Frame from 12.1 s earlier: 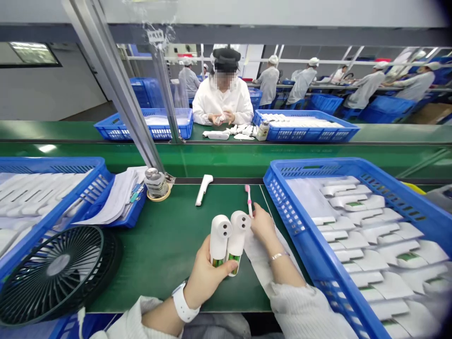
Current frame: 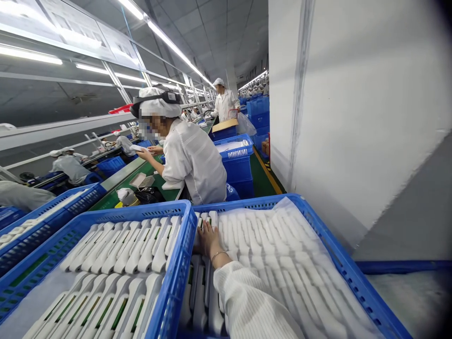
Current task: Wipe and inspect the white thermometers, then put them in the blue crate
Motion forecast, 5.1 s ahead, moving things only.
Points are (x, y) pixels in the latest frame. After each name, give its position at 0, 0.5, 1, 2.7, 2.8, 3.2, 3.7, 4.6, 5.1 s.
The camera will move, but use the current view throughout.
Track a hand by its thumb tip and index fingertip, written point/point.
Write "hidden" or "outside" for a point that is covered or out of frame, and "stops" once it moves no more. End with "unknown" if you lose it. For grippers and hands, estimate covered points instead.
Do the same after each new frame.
right hand: (197, 243)/(198, 228) (206, 232)/(209, 221) (209, 221)/(212, 219) unknown

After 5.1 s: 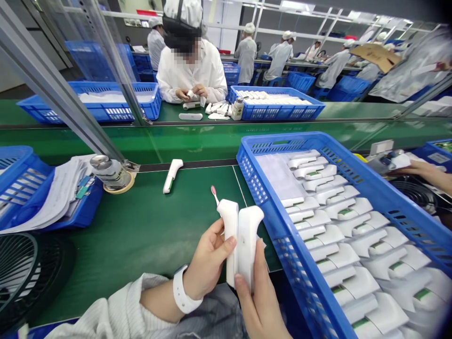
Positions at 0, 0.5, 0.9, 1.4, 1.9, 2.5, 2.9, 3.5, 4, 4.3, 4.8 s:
white thermometer: (230, 240) (229, 245) (229, 242) (230, 252) (232, 256) (223, 249) (211, 232) (209, 231) (208, 234) (203, 226) (205, 229)
white thermometer: (247, 247) (244, 247) (246, 245) (255, 254) (254, 257) (242, 255) (226, 236) (222, 219) (224, 220) (218, 222) (219, 217)
white wiping cloth: (232, 243) (232, 243) (232, 243) (232, 243) (232, 243) (232, 243) (245, 246) (229, 235) (225, 274) (235, 254) (227, 233)
left hand: (239, 235)/(239, 216) (239, 240)/(234, 218) (240, 248)/(234, 222) (242, 255)/(230, 215) (244, 257)/(234, 218) (245, 254)/(225, 209) (228, 232)/(216, 203) (218, 232)/(210, 203) (215, 233)/(210, 203) (217, 229)/(207, 201) (214, 232)/(209, 202)
right hand: (241, 277)/(257, 245) (242, 281)/(254, 248) (240, 277)/(238, 258) (243, 282)/(253, 252) (240, 282)/(255, 251) (254, 260)/(251, 241) (248, 243)/(245, 238) (233, 233)/(231, 228) (239, 246)/(236, 252) (248, 243)/(246, 246) (233, 235)/(225, 224)

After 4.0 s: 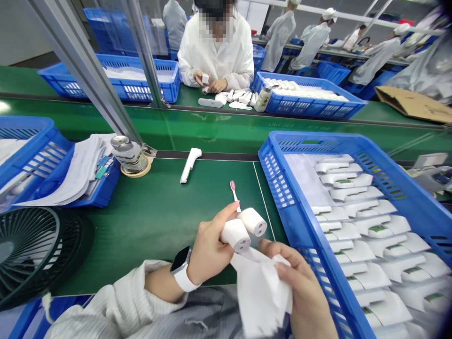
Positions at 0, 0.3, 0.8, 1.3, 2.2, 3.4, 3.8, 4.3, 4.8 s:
white thermometer: (234, 236) (228, 226) (230, 230) (231, 229) (223, 219) (210, 208) (211, 208) (220, 214) (219, 212)
white thermometer: (252, 224) (244, 224) (247, 220) (248, 226) (238, 220) (225, 208) (226, 209) (234, 203) (233, 204)
white wiping cloth: (261, 290) (274, 269) (261, 242) (285, 255) (262, 247) (263, 247) (265, 240) (222, 250) (220, 235)
left hand: (240, 235)/(238, 203) (244, 232)/(233, 199) (239, 235)/(236, 202) (247, 237)/(238, 204) (241, 226)/(229, 195) (228, 211)/(213, 184) (229, 211)/(213, 185) (231, 217)/(220, 188) (232, 218)/(221, 190)
right hand: (274, 259)/(268, 264) (286, 257)/(282, 260) (263, 243)/(258, 230) (292, 251)/(289, 249) (268, 251)/(260, 245) (287, 246)/(288, 237) (300, 249)/(298, 235) (244, 245)/(245, 238) (221, 231)/(225, 221)

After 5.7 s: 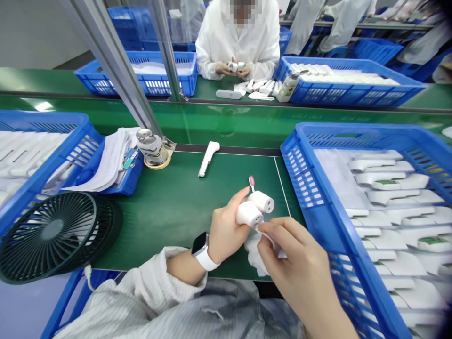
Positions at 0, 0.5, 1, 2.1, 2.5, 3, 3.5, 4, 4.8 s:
white thermometer: (248, 215) (243, 211) (242, 211) (238, 226) (245, 223) (248, 222) (249, 222) (243, 225) (245, 219)
white thermometer: (261, 203) (259, 208) (255, 200) (257, 228) (264, 225) (276, 225) (273, 225) (277, 231) (271, 223)
white wiping cloth: (258, 250) (265, 246) (253, 252) (297, 228) stops
left hand: (250, 218)/(248, 189) (259, 218)/(248, 191) (244, 215)/(242, 185) (258, 212)/(248, 193) (244, 199)/(250, 190) (242, 197)/(253, 195) (245, 196)/(254, 196) (239, 195)/(262, 200) (247, 199)/(249, 193)
right hand: (269, 235)/(260, 231) (277, 236)/(270, 229) (259, 235)/(250, 228) (263, 236)/(258, 218) (269, 235)/(263, 219) (277, 245)/(280, 224) (268, 251)/(277, 223) (285, 247)/(271, 231) (259, 249)/(272, 221)

